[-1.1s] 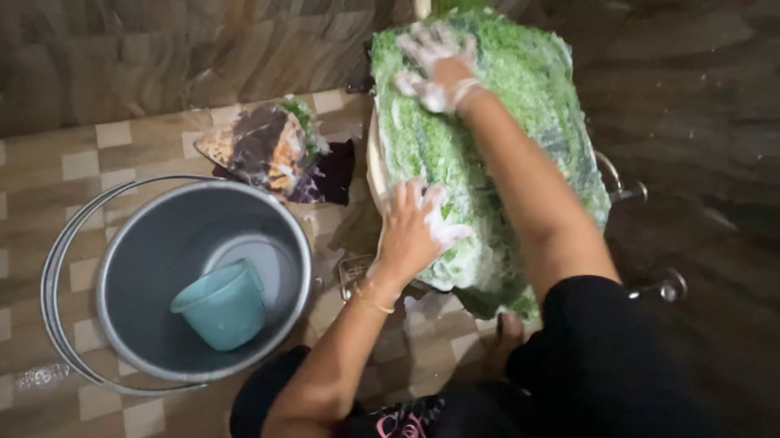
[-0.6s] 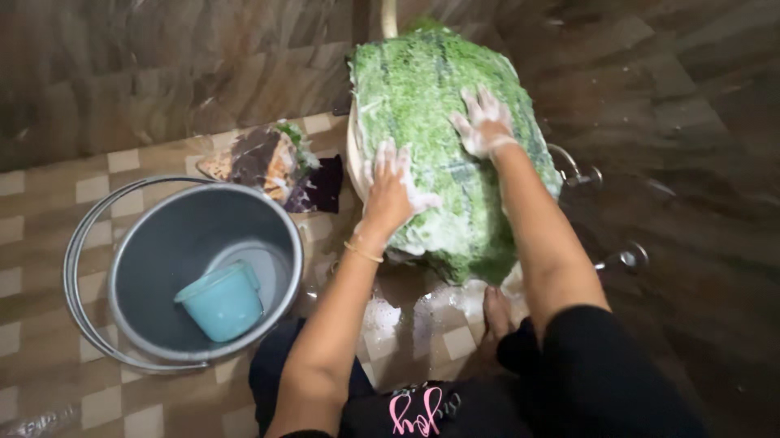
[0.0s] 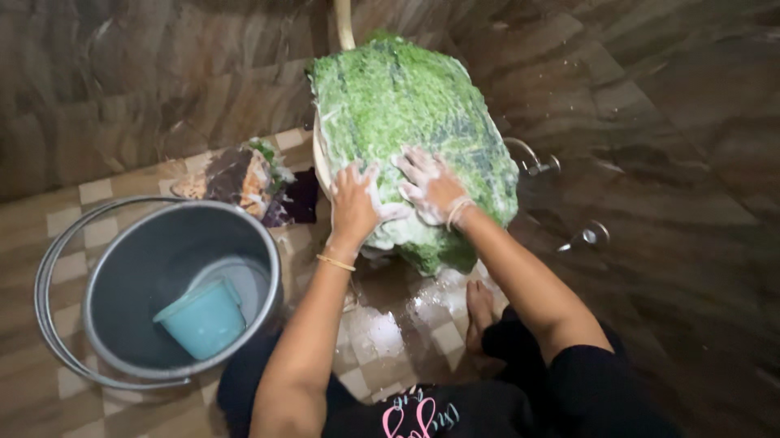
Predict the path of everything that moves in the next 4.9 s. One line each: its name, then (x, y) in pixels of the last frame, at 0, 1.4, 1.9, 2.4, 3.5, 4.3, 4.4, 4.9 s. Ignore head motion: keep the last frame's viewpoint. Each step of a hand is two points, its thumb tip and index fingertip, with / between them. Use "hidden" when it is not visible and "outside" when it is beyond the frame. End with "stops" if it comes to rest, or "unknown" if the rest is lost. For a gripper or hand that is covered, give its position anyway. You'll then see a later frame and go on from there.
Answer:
green shaggy mat: (411, 148) (412, 160) (412, 162) (410, 164) (420, 158) (422, 166) stops
left hand: (398, 206)/(373, 166) (363, 152)/(348, 118) (365, 149)/(350, 116) (362, 152)/(351, 117) (408, 183)/(391, 148) (421, 207)/(426, 183) (419, 210)/(425, 187) (404, 214)/(407, 181)
right hand: (417, 186)/(412, 161) (346, 88)/(355, 59) (375, 125)/(380, 97) (412, 154)/(419, 120) (428, 185)/(441, 155) (440, 175)/(447, 160) stops

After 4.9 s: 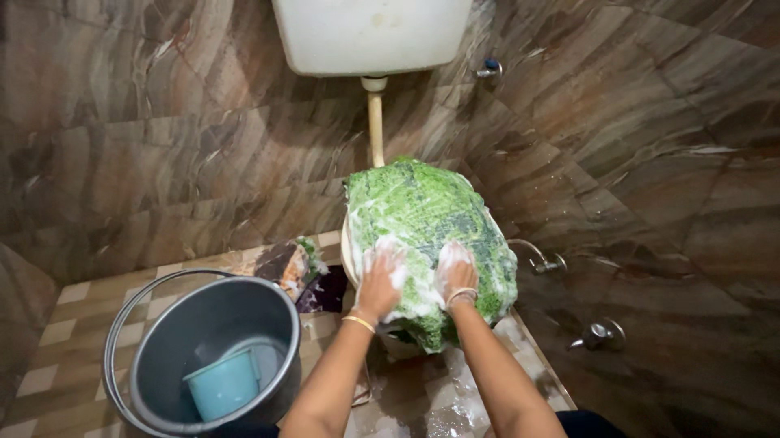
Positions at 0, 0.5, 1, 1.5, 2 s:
left hand: (409, 284)/(413, 256) (421, 292)/(418, 258) (427, 281)/(427, 253) (407, 264)/(402, 237) (405, 262)/(397, 232)
right hand: (445, 254)/(448, 245) (443, 257)/(447, 248) (447, 249)/(447, 231) (433, 267)/(443, 243) (434, 265)/(441, 242)

